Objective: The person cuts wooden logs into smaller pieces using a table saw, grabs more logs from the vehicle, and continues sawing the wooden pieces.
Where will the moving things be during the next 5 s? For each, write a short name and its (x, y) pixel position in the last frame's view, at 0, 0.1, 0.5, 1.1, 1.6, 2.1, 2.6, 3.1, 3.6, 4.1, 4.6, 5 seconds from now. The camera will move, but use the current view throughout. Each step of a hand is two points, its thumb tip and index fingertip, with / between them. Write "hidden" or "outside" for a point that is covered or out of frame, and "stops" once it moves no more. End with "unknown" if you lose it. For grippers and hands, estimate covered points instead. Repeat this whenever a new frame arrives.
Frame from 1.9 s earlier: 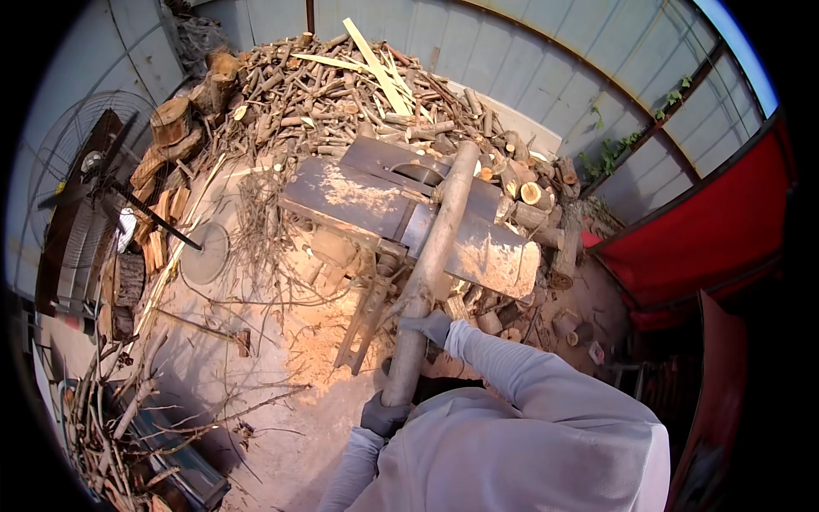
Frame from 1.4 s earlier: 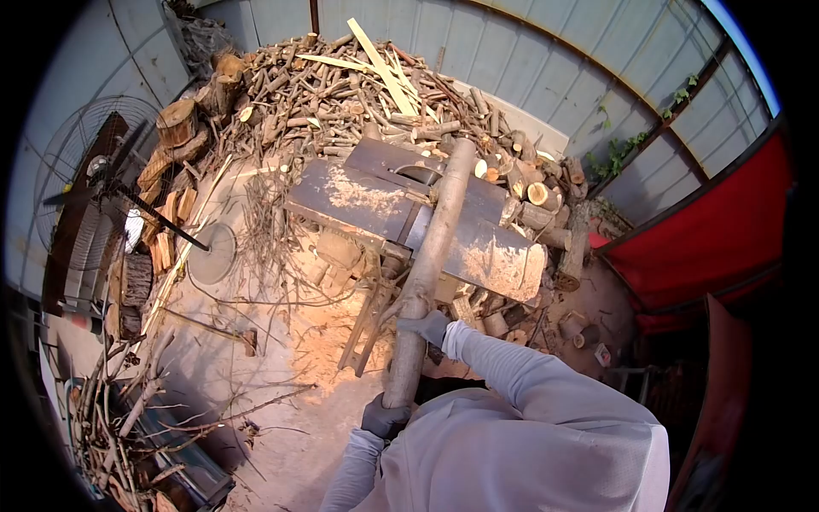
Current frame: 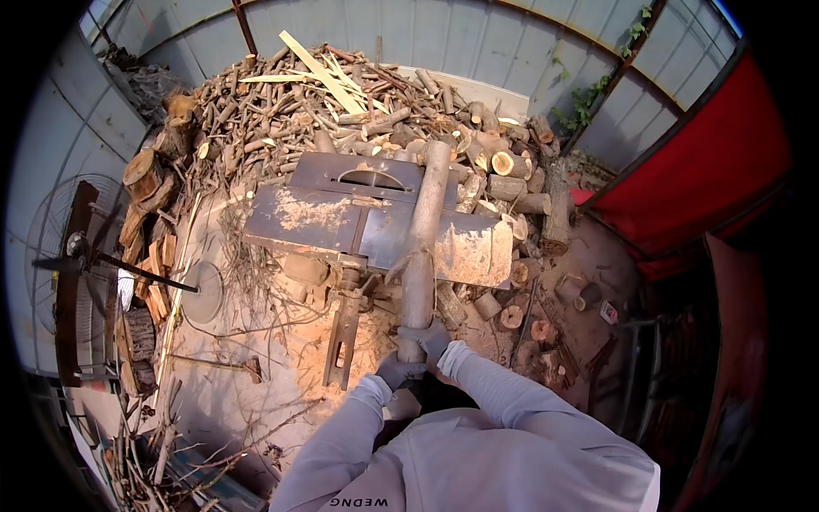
long bark-covered log: (421, 253) (421, 250) (407, 245) (391, 244) (381, 241) (383, 240) (400, 247) (420, 253) (405, 248) (393, 247) (392, 256) (419, 254)
left hand: (427, 367)/(419, 359) (429, 364)/(421, 354) (414, 356)/(409, 343) (398, 351)/(393, 342) (386, 347)/(385, 341) (387, 349)/(380, 338) (403, 354)/(393, 341) (403, 355)/(424, 351) (390, 352)/(401, 344) (371, 349)/(391, 343) (377, 368)/(388, 357) (410, 326)/(420, 321)
right hand: (402, 331)/(408, 324) (404, 330)/(413, 321) (391, 325)/(399, 319) (380, 327)/(398, 322) (368, 325)/(385, 322) (365, 324)/(381, 321) (380, 325)/(388, 319) (406, 328)/(407, 322) (382, 320)/(382, 318) (364, 321)/(371, 318) (375, 338)/(373, 333) (402, 296)/(407, 300)

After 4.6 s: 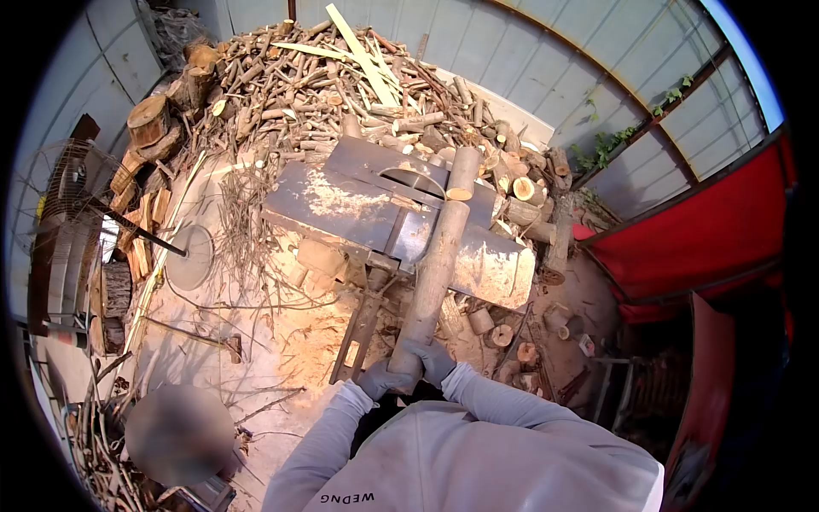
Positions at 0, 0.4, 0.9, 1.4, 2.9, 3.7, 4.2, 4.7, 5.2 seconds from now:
long bark-covered log: (436, 266) (465, 269) (471, 257) (464, 227) (428, 214) (434, 216) (482, 240) (472, 238) (460, 230)
left hand: (409, 376)/(414, 365) (445, 338)/(450, 333) (458, 333)/(461, 325) (455, 307)/(458, 296) (414, 307)/(414, 299) (425, 295)/(425, 284) (456, 308)/(468, 306) (455, 328)/(450, 310) (439, 314)/(442, 310)
right hand: (407, 345)/(401, 339) (442, 309)/(444, 313) (451, 328)/(444, 317) (440, 309)/(435, 290) (410, 291)/(394, 287) (410, 295)/(402, 286) (464, 292)/(453, 291) (437, 303)/(461, 310) (433, 296)/(427, 302)

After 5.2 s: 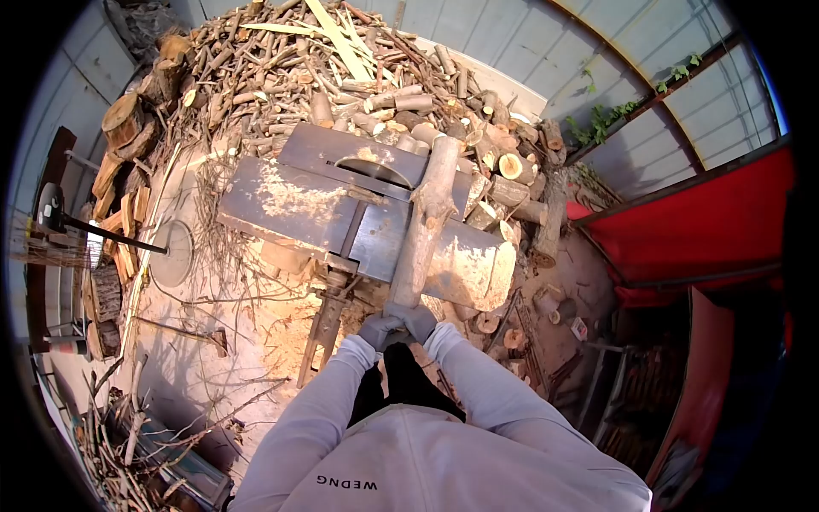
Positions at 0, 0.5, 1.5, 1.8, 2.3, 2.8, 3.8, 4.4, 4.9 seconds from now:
long bark-covered log: (424, 228) (413, 221) (417, 278) (447, 263) (440, 258) (439, 263) (502, 271) (468, 228) (431, 201)
left hand: (401, 321)/(406, 316) (391, 317)/(397, 309) (408, 350)/(410, 335) (432, 340)/(435, 322) (425, 306)/(426, 303) (430, 316)/(424, 311) (467, 342)/(460, 325) (469, 285)/(444, 264) (430, 252)/(402, 253)
right hand: (389, 307)/(386, 310) (379, 310)/(380, 303) (400, 359)/(391, 340) (449, 324)/(438, 320) (476, 453)/(475, 459) (528, 378)/(524, 379) (569, 211)/(567, 204) (492, 171)/(480, 162) (452, 144)/(452, 152)

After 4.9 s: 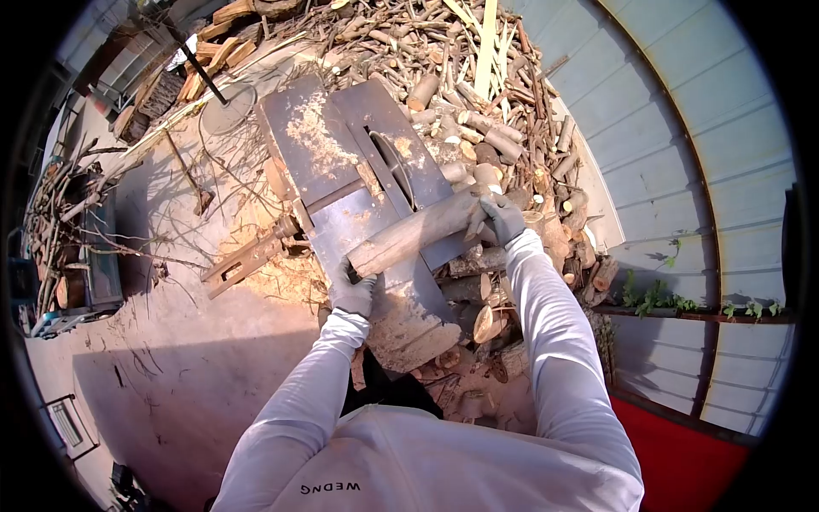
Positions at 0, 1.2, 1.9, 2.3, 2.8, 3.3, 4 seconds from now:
long bark-covered log: (420, 230) (397, 200) (396, 195) (416, 242) (414, 218) (409, 207) (387, 215)
left hand: (375, 272)/(354, 251) (356, 240)/(335, 230) (349, 238)/(330, 227) (369, 266)/(354, 258) (367, 257)/(340, 227) (361, 247)/(333, 218) (355, 231)/(334, 204)
right hand: (487, 197)/(481, 204) (467, 166)/(462, 175) (466, 169)/(462, 175) (483, 197)/(483, 200) (478, 186)/(481, 177) (474, 172)/(474, 166) (466, 159)/(462, 162)

